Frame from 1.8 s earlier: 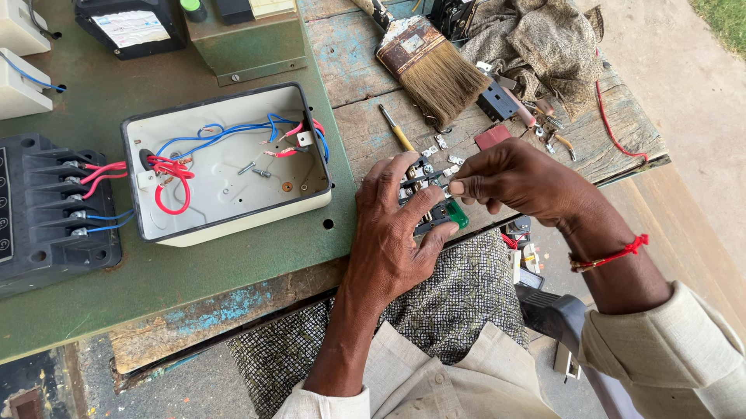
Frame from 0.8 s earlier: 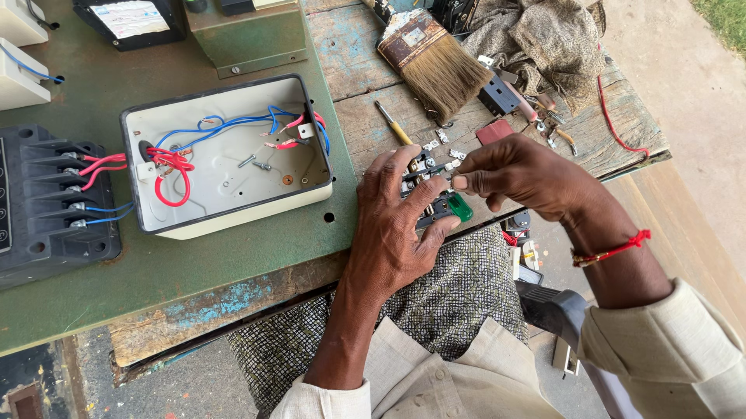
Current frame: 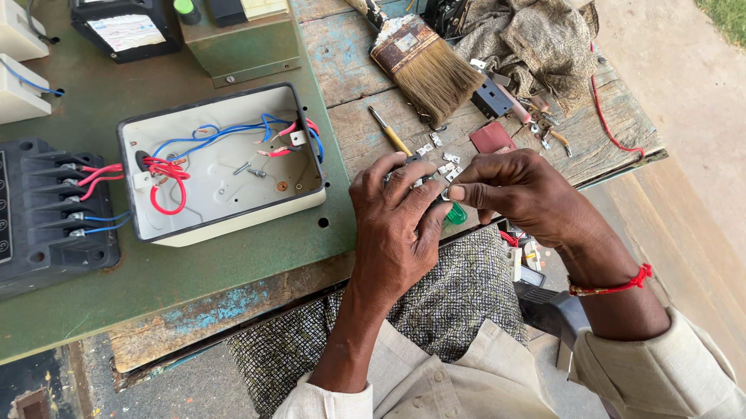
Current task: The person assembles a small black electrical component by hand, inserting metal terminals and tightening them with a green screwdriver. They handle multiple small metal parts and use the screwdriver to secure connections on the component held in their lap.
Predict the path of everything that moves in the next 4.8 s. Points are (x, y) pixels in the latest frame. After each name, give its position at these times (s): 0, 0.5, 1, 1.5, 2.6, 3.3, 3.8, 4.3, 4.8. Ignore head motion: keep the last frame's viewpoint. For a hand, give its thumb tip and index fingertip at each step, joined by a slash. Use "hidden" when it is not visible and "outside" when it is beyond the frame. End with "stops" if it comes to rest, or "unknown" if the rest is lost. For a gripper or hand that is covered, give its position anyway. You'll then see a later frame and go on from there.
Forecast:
green-handled screwdriver: (403, 149) (403, 149) (403, 149) (403, 149) (452, 140) (549, 120) (537, 133) (539, 135) (540, 160)
black electrical component with terminals: (430, 203) (428, 206) (431, 204) (426, 204) (428, 192) (457, 213) (454, 216) stops
left hand: (447, 207)/(441, 187) (445, 217)/(434, 181) (448, 224)/(435, 189) (445, 223)/(430, 184) (445, 199)/(424, 144) (486, 161)/(486, 141) (474, 177)/(471, 167) (473, 179)/(469, 168) (477, 189)/(472, 174)
right hand: (455, 197)/(454, 200) (455, 192)/(453, 198) (459, 186)/(452, 195) (441, 191)/(444, 196) (488, 165)/(488, 159) (492, 155)/(503, 130) (489, 157)/(491, 137) (489, 162)/(487, 139) (485, 187)/(480, 158)

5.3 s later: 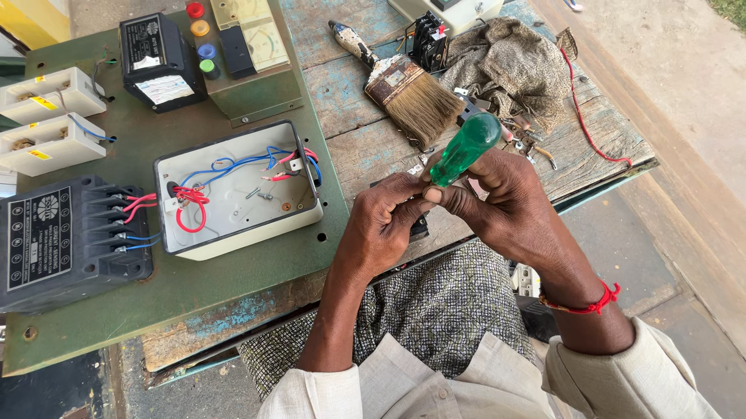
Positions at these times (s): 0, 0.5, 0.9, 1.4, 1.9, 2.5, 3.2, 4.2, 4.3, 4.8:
green-handled screwdriver: (443, 175) (444, 164) (456, 160) (445, 159) (444, 154) (452, 152) (451, 164) (441, 155) stops
left hand: (434, 200)/(435, 185) (435, 194)/(435, 170) (436, 190)/(436, 174) (433, 194)/(430, 175) (435, 192)/(429, 179) (433, 195)/(430, 180) (437, 197)/(435, 187) (437, 196)/(428, 181) (434, 192)/(429, 177) (434, 196)/(433, 184)
right hand: (429, 201)/(427, 177) (423, 194)/(425, 176) (422, 185)/(422, 172) (422, 189)/(416, 178) (420, 184)/(420, 170) (415, 183)/(425, 168) (423, 190)/(425, 179) (411, 189)/(420, 175) (417, 189)/(419, 178) (419, 188)/(424, 177)

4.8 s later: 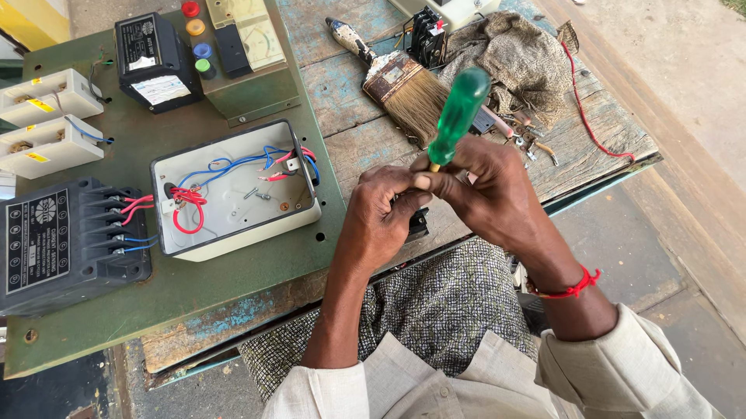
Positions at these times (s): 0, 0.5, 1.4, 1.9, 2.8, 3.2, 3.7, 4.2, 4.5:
right hand: (415, 185)/(421, 174) (409, 191)/(411, 177) (409, 192)/(407, 177) (415, 192)/(419, 175) (415, 189)/(414, 172) (417, 194)/(426, 173) (491, 122)/(444, 87) (462, 116)/(433, 112) (443, 104)/(456, 163)

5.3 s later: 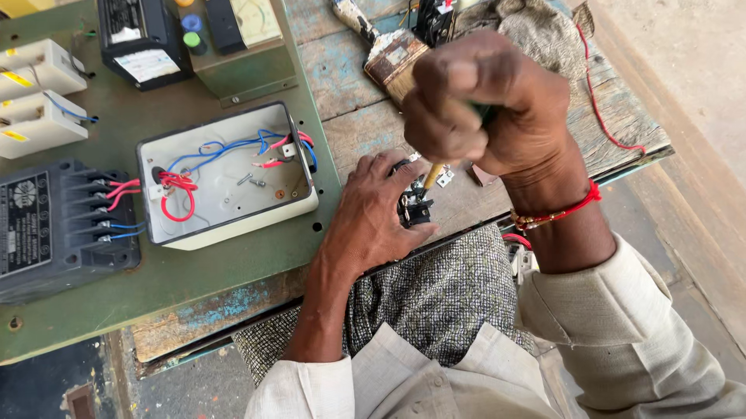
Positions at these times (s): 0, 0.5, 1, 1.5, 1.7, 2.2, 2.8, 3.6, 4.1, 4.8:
green-handled screwdriver: (438, 166) (424, 174) (418, 172) (418, 176) (414, 190) (431, 169) (420, 136) (412, 143) stops
black electrical component with terminals: (415, 205) (417, 202) (414, 202) (416, 205) (416, 204) (417, 203) (395, 200) (416, 187) stops
left hand: (430, 232)/(422, 165) (432, 230)/(429, 171) (430, 230)/(425, 169) (431, 230)/(424, 171) (436, 228)/(429, 169) (433, 229)/(429, 169) (418, 230)/(397, 149) (439, 215)/(415, 143) (440, 214)/(420, 146) (440, 214)/(423, 146)
right hand: (464, 52)/(481, 118) (468, 69)/(476, 129) (468, 36)/(465, 121) (475, 38)/(472, 122) (484, 71)/(492, 125) (476, 32)/(472, 108) (395, 103)/(398, 79) (449, 140)/(443, 130) (492, 172)/(513, 147) (541, 139)/(545, 125)

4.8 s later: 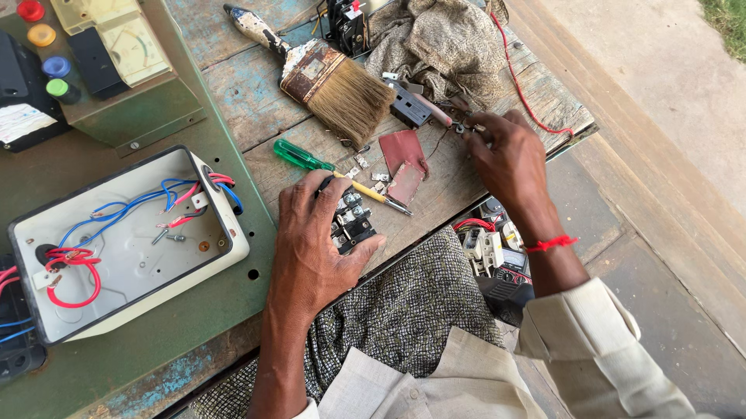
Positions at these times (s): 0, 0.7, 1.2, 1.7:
small metal screw with washer: (459, 129) (463, 133) (453, 132) (423, 167)
right hand: (470, 137)/(472, 122) (476, 136)/(475, 125) (462, 139)/(461, 127) (432, 173)/(430, 162)

